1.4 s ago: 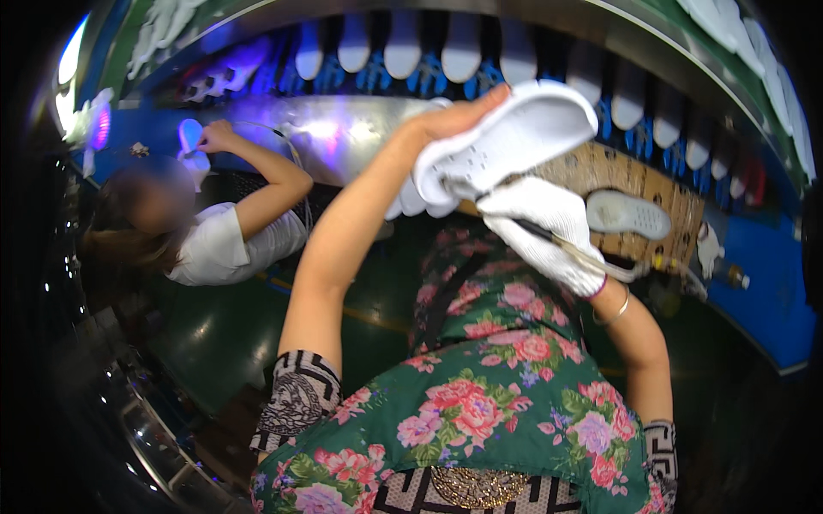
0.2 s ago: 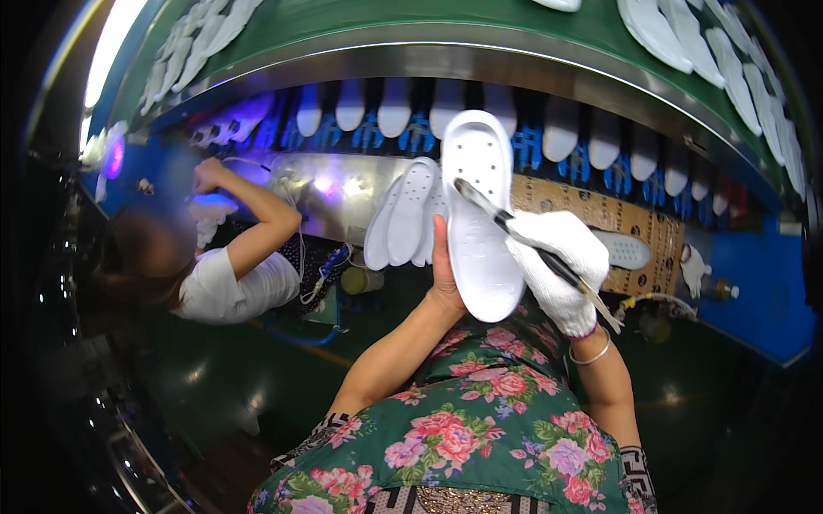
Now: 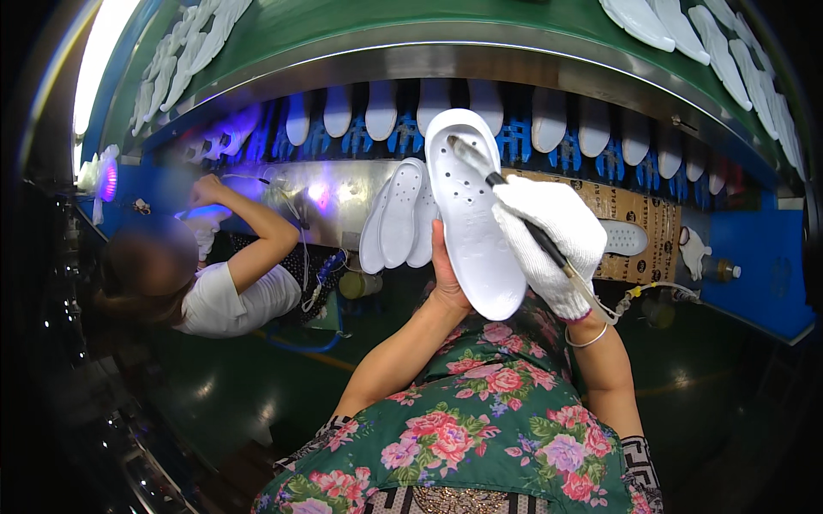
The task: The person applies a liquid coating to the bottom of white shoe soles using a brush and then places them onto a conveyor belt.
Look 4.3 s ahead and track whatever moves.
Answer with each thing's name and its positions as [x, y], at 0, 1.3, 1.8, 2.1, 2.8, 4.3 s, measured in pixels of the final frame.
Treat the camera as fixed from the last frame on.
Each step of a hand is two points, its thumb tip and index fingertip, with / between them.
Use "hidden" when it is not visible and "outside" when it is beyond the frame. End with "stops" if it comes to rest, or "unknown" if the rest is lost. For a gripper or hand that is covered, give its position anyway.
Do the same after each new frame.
black-handled brush with feed tube: [512, 200] [484, 249] [512, 233] [506, 239] [493, 242] [548, 227]
white shoe sole: [476, 213] [436, 151] [444, 150] [466, 155] [490, 149] hidden
left hand: [427, 218]/[488, 196] [386, 169]/[476, 140] [399, 158]/[484, 147] [409, 142]/[496, 142] [425, 115]/[516, 127] outside
right hand: [507, 220]/[508, 193] [476, 259]/[472, 245] [496, 244]/[496, 226] [489, 252]/[486, 238] [488, 249]/[484, 232] [555, 225]/[555, 218]

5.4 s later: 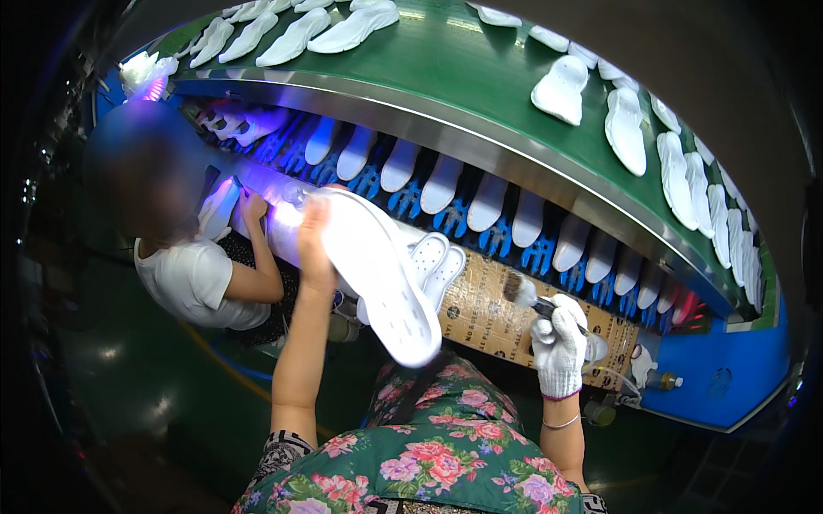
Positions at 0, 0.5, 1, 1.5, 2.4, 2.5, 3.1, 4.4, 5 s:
black-handled brush with feed tube: [545, 308] [518, 326] [529, 316] [499, 337] [486, 324] [476, 342] [475, 334] [533, 270] [539, 297]
white shoe sole: [375, 274] [467, 347] [488, 324] [458, 306] [437, 242] [438, 241] [476, 241] [460, 238] [495, 298]
left hand: [324, 204]/[341, 195] [428, 313]/[494, 341] [459, 301]/[506, 301] [426, 280]/[471, 276] [390, 231]/[477, 255] [391, 225]/[475, 251] [440, 199]/[504, 235] [403, 249]/[458, 225] [468, 301]/[503, 287]
right hand: [558, 313]/[556, 300] [516, 332]/[519, 319] [514, 321]/[517, 303] [490, 341]/[492, 327] [479, 339]/[477, 326] [472, 347]/[471, 338] [469, 343]/[466, 333] [540, 271]/[533, 254] [520, 320]/[535, 281]

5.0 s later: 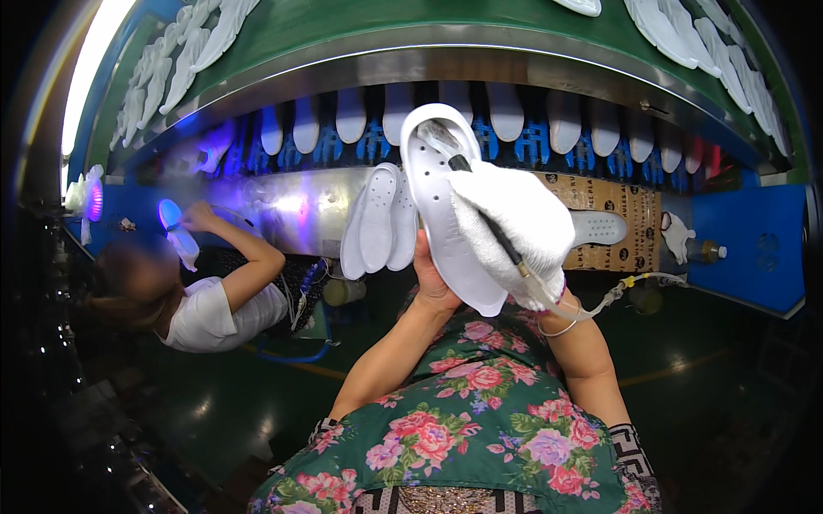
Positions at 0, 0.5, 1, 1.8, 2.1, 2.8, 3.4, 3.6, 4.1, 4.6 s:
black-handled brush with feed tube: [478, 199] [449, 217] [466, 198] [451, 252] [447, 264] [453, 253] [467, 229] [501, 163] [534, 208] [511, 215]
white shoe sole: [450, 212] [449, 199] [417, 170] [407, 154] [415, 158] [452, 162] [417, 164] [430, 197] [340, 76] outside
left hand: [412, 229]/[462, 195] [407, 214]/[459, 187] [369, 195]/[426, 150] [355, 172]/[429, 141] [359, 162]/[441, 139] [385, 133]/[464, 133] [383, 160]/[439, 150] [403, 190]/[454, 180] [288, 109]/[410, 58] [283, 34]/[276, 25]
right hand: [467, 234]/[462, 182] [442, 236]/[443, 202] [460, 214]/[459, 187] [440, 264]/[433, 249] [442, 277]/[430, 268] [444, 268]/[436, 252] [465, 239]/[462, 225] [491, 167]/[488, 154] [541, 207]/[538, 194] [510, 216]/[507, 207]

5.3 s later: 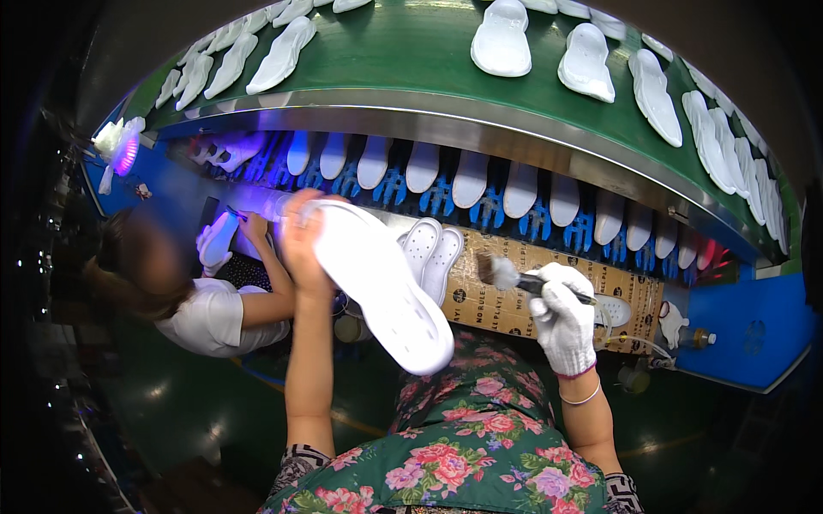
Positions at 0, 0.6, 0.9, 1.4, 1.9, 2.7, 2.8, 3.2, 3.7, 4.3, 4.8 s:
black-handled brush with feed tube: [538, 285] [508, 294] [520, 268] [485, 297] [481, 303] [476, 303] [472, 307] [459, 317] [479, 310] [531, 208] [520, 267]
white shoe sole: [379, 283] [469, 299] [485, 291] [467, 282] [440, 248] [425, 221] [430, 220] [467, 232] [475, 245] [440, 137] [481, 263]
left hand: [321, 212]/[317, 192] [418, 268]/[492, 274] [441, 267]/[494, 255] [413, 253]/[470, 244] [383, 231]/[470, 235] [370, 202]/[461, 211] [371, 199]/[464, 210] [420, 187]/[486, 215] [478, 202]/[498, 212] [368, 130]/[432, 103] [436, 265]/[488, 249]
right hand: [546, 288]/[541, 276] [504, 300]/[507, 287] [510, 280]/[509, 258] [485, 305]/[479, 292] [475, 313]/[471, 298] [464, 316]/[460, 304] [461, 319]/[456, 308] [458, 326]/[447, 317] [464, 317]/[459, 306] [551, 208]/[535, 192] [513, 282]/[519, 248]

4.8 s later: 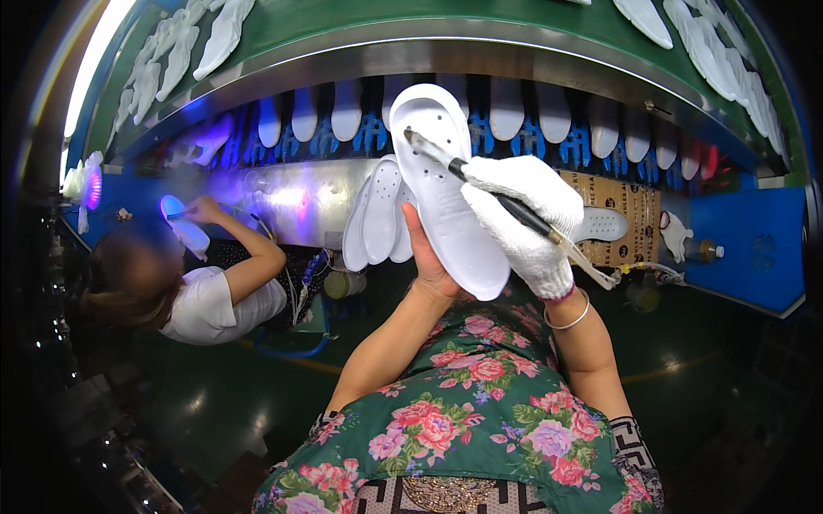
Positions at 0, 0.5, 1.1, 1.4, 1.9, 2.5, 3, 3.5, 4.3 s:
black-handled brush with feed tube: [486, 190] [495, 198] [471, 215] [467, 227] [471, 239] [475, 232] [461, 246] [471, 230] [474, 215]
white shoe sole: [446, 193] [454, 199] [419, 164] [408, 155] [417, 141] [448, 145] [484, 139] [457, 129] [437, 167]
left hand: [402, 204]/[460, 176] [416, 212]/[469, 186] [376, 188]/[446, 147] [363, 179]/[448, 141] [370, 159]/[448, 133] [386, 134]/[467, 130] [413, 132]/[478, 121] [400, 129]/[458, 120] [390, 156]/[451, 152]
right hand: [482, 208]/[481, 168] [479, 219]/[478, 194] [463, 222]/[462, 202] [460, 233]/[457, 214] [462, 246]/[460, 230] [467, 245]/[461, 230] [461, 261]/[449, 250] [461, 239]/[458, 224] [474, 216]/[468, 200]

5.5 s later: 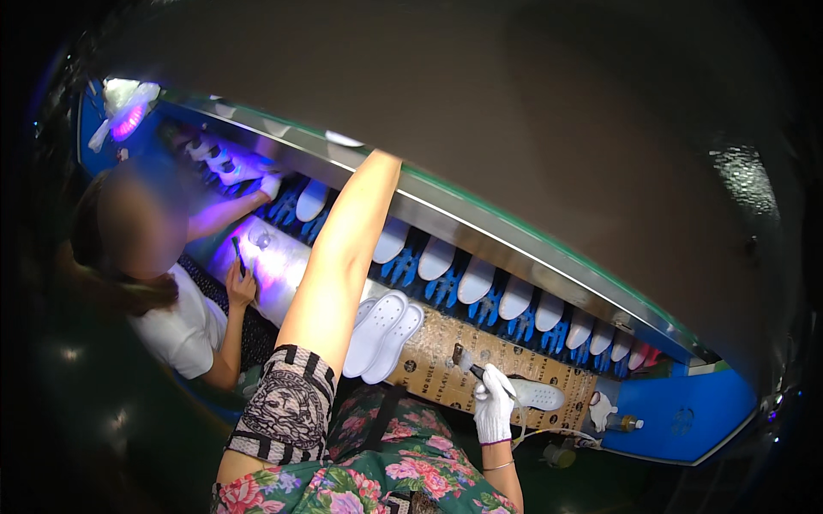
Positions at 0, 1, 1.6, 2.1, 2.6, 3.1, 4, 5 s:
black-handled brush with feed tube: [478, 371] [490, 383] [459, 385] [460, 381] [448, 381] [446, 377] [436, 403] [464, 374]
white shoe sole: hidden [381, 379] [416, 390] [440, 379] [410, 350] [392, 322] [396, 302] [421, 324]
left hand: [434, 105]/[430, 92] [359, 308]/[365, 310] [379, 360]/[445, 379] [406, 353]/[452, 348] [377, 329]/[419, 317] [348, 308]/[429, 320] [356, 278]/[433, 296] [407, 283]/[444, 300]
right hand: [489, 373]/[488, 367] [498, 388]/[496, 378] [457, 390]/[461, 379] [456, 385]/[455, 372] [447, 387]/[446, 374] [437, 390]/[435, 379] [422, 407]/[421, 397] [461, 377]/[458, 367]

